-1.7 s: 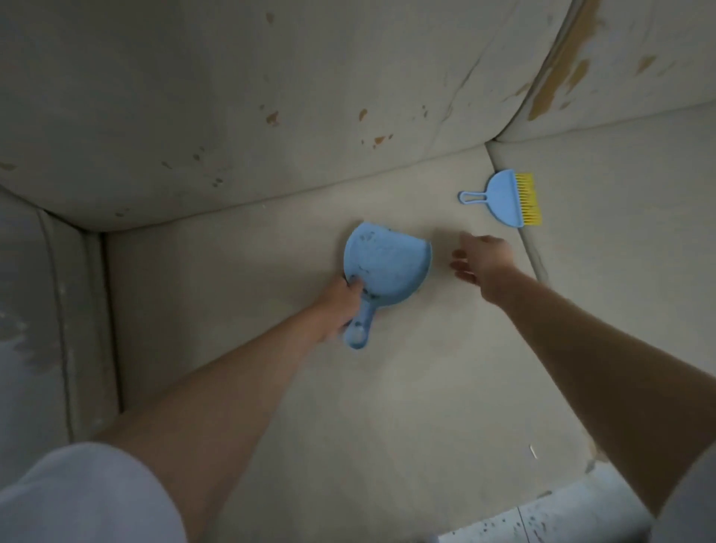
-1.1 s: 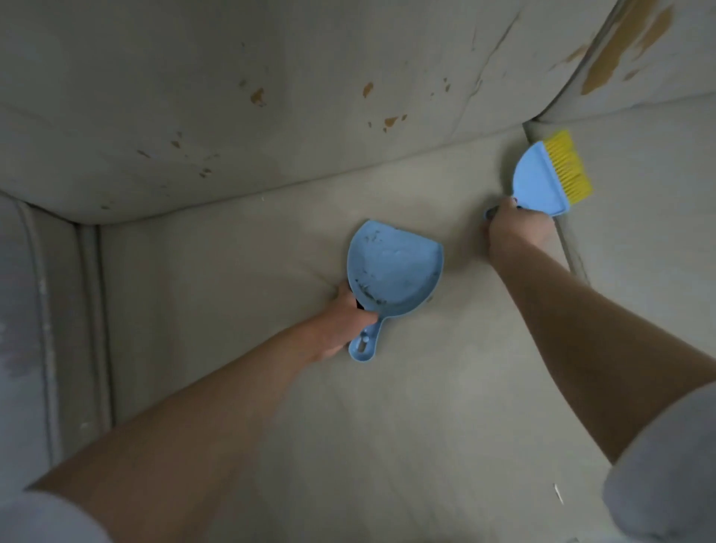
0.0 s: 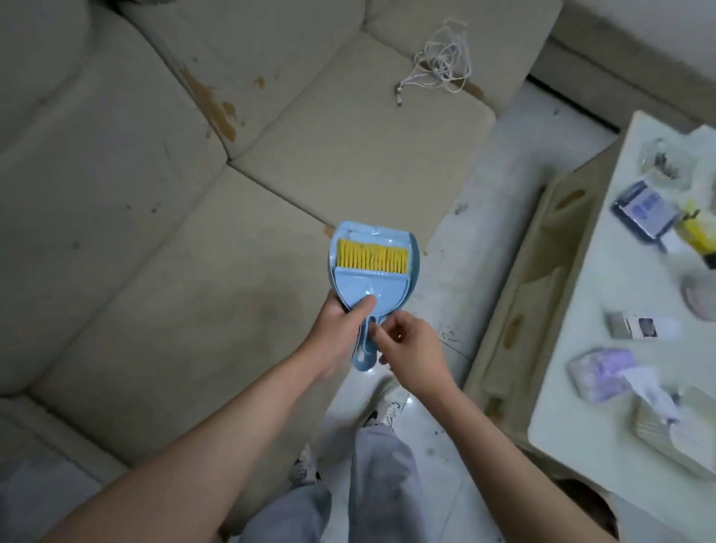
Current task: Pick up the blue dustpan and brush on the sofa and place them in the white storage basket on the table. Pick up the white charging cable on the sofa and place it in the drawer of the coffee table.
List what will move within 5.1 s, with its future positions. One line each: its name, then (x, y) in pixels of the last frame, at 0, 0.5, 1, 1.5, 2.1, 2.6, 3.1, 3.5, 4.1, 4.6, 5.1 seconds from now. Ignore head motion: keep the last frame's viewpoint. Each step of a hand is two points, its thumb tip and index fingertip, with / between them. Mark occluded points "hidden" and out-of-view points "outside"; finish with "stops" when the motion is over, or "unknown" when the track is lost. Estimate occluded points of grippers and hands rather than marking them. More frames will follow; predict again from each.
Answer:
blue dustpan: (375, 274) (539, 328) outside (715, 446) outside stops
blue brush with yellow bristles: (371, 280) (524, 332) (701, 415) (696, 449) (702, 506) (702, 506) (702, 506) hidden hidden hidden hidden
white storage basket: (680, 431) (680, 431) (680, 431) (693, 449) outside outside stops
white charging cable: (441, 60) (441, 60) (441, 60) (441, 60) (441, 60) (441, 60) (441, 60) (441, 60) (441, 60) (429, 77) (562, 96)
left hand: (371, 299)/(373, 287) (541, 356)/(541, 345) outside (710, 389)/outside outside (705, 394)/(706, 388) (580, 240)/(579, 242) (491, 135)/(489, 138) (464, 81)/(463, 53) (445, 90)/(443, 75) (594, 69)/(586, 74)
right hand: (372, 326)/(383, 343) (549, 383)/(544, 396) outside outside outside (706, 474)/(667, 484) (652, 268)/(632, 284) (586, 169)/(578, 181) (510, 116)/(515, 115) (479, 136)/(484, 122) (572, 127)/(576, 127)

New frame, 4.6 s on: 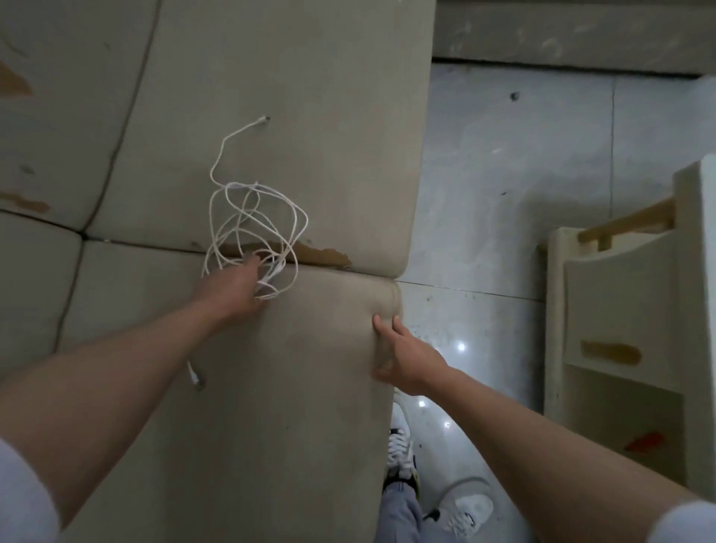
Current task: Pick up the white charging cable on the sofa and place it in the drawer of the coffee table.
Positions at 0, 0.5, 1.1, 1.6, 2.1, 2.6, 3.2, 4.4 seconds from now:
white charging cable: (253, 237) (522, 238) outside outside outside outside outside outside
left hand: (269, 299)/(257, 261) (579, 269)/(555, 256) outside outside outside outside outside outside
right hand: (372, 371)/(376, 311) (570, 412)/(578, 352) outside outside outside outside outside outside

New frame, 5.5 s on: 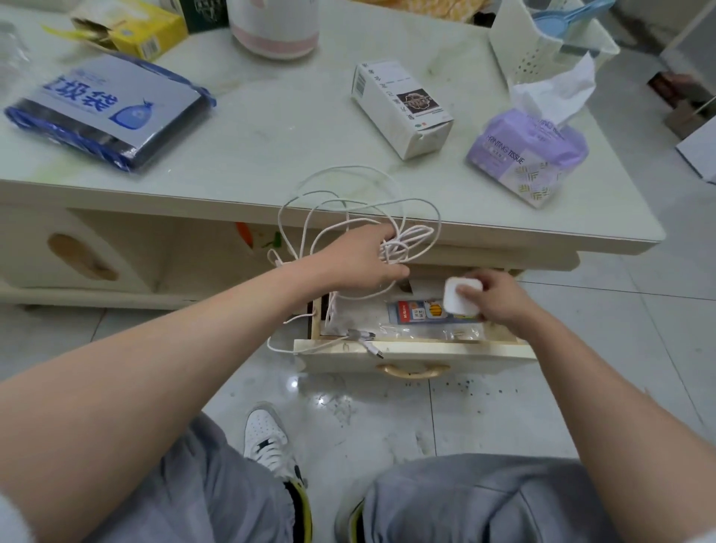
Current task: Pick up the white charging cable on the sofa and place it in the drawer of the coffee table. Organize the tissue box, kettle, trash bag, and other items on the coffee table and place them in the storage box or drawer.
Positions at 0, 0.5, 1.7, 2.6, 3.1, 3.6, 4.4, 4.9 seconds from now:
white charging cable: (386, 233) (437, 280) (386, 317) (386, 317) (389, 295) (379, 307) hidden hidden
cream drawer with wooden handle: (414, 345) (414, 345) (424, 364) (423, 338) (424, 340) (420, 333) (406, 280) (423, 293)
left hand: (411, 269)/(403, 240) (463, 307)/(468, 299) (390, 237)/(385, 206) (328, 315)/(314, 307) (371, 279)/(371, 281) (407, 256)/(394, 254) (366, 195)/(374, 180) (338, 168)/(351, 156)
right hand: (461, 287)/(461, 283) (465, 328)/(447, 328) (413, 394)/(407, 364) (388, 355)/(405, 334) (389, 355)/(407, 336) (389, 346)/(410, 323) (390, 294)/(411, 256) (440, 181)/(438, 183)

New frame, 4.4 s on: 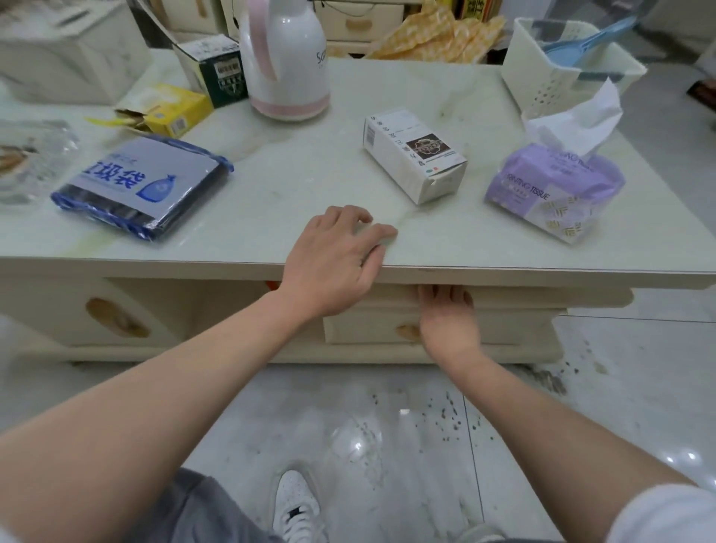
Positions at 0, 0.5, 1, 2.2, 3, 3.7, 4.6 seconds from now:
cream drawer with wooden handle: (431, 327) (444, 352) hidden hidden hidden hidden hidden
marble-pattern tissue box: (73, 54) (73, 54) (73, 54) (56, 24) outside outside (444, 16)
purple tissue pack: (555, 189) (555, 189) (555, 189) (555, 189) (555, 189) (555, 189) (546, 97)
white and pink kettle: (284, 58) (284, 58) (284, 58) outside (258, 24) stops
white carton with brown logo: (414, 154) (414, 154) (404, 164) (312, 160) stops
left hand: (378, 245)/(386, 228) (346, 221)/(360, 207) (322, 106)/(333, 105) (86, 18)/(55, 9) outside outside (420, 0)/(416, 23)
right hand: (415, 342)/(436, 300) (452, 230)/(451, 232) (373, 141)/(372, 118) outside outside outside/(469, 5) (554, 149)/(534, 144)

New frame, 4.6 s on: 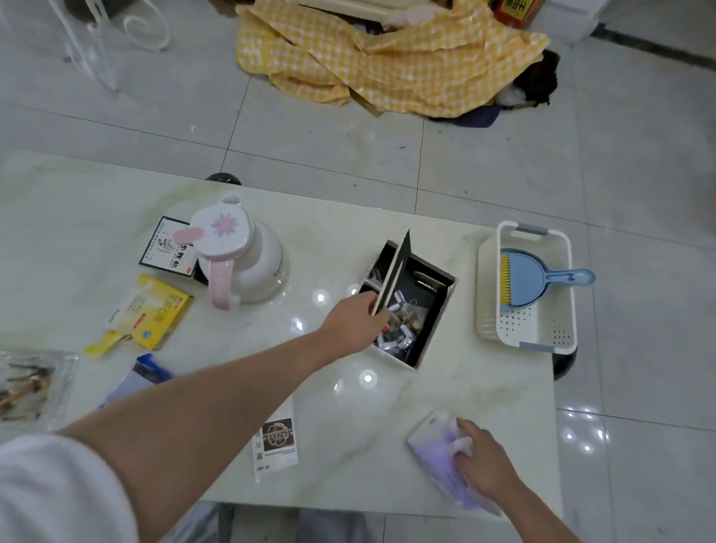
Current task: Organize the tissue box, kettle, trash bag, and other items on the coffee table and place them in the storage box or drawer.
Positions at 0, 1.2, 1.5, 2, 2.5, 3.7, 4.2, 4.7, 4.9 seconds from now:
marble-pattern tissue box: (407, 305) (400, 297) (401, 304) (424, 287) (446, 264) (421, 276) stops
purple tissue pack: (447, 457) (415, 292) (458, 268) stops
white and pink kettle: (237, 254) (237, 254) (237, 254) (237, 254) (237, 254) (367, 243) (369, 252) stops
blue trash bag pack: (136, 381) (136, 381) (136, 381) (136, 381) (136, 381) (136, 381) (140, 420) (158, 368) (237, 298)
left hand: (384, 304)/(379, 313) (417, 356)/(412, 304) (405, 353)/(408, 311) (386, 329)/(396, 281) (365, 274)/(368, 239) (329, 232)/(314, 217) (125, 405)/(112, 383) (140, 355)/(143, 341) (198, 271)/(191, 258)
right hand: (455, 455)/(447, 436) (407, 305)/(416, 307) (440, 307)/(451, 303) (420, 348)/(424, 302) (362, 280)/(392, 235) (358, 253)/(391, 255) (157, 405)/(175, 399) (148, 366)/(169, 356) (222, 300)/(242, 294)

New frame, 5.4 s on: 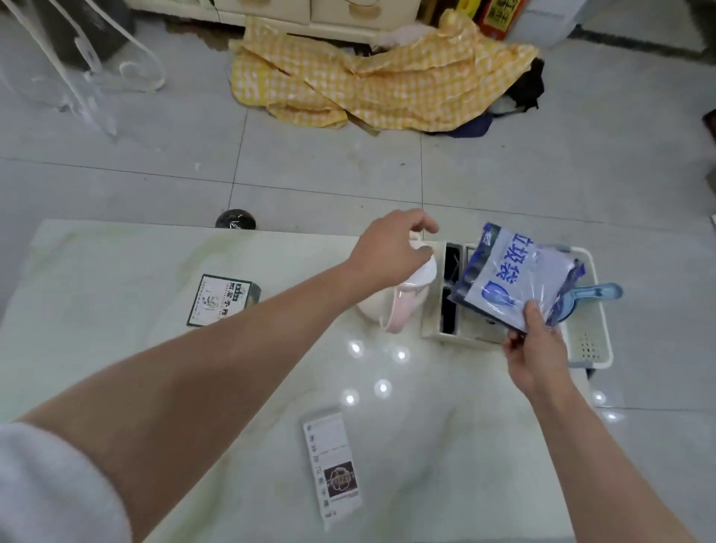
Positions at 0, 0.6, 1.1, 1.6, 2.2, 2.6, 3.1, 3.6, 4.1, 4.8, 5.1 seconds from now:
blue trash bag pack: (518, 279) (483, 293) stops
white carton with brown logo: (332, 467) (332, 467) (311, 415) (286, 277) (266, 258) (273, 262) stops
green and white box: (223, 302) (234, 299) (220, 302) (224, 300) (215, 270) stops
yellow open box: (197, 369) (197, 369) (211, 370) (211, 368) (204, 332) stops
glass ashtray: (81, 469) (81, 469) (81, 469) (81, 469) (81, 469) (78, 472) (81, 351) (57, 262) (54, 267) stops
left hand: (426, 250)/(434, 231) (254, 327)/(236, 271) (216, 376)/(199, 300) (206, 370)/(197, 300) (155, 316)/(140, 277) (47, 416)/(18, 451) (26, 337)/(32, 340) (17, 251)/(11, 231) (148, 358)/(152, 331) outside/(555, 519) outside
right hand: (526, 300)/(530, 302) (389, 382)/(410, 392) (281, 409)/(321, 385) (246, 292)/(280, 264) (205, 304)/(226, 275) (99, 439)/(119, 442) (90, 326)/(113, 330) (77, 270)/(95, 265) (153, 365)/(163, 359) outside outside

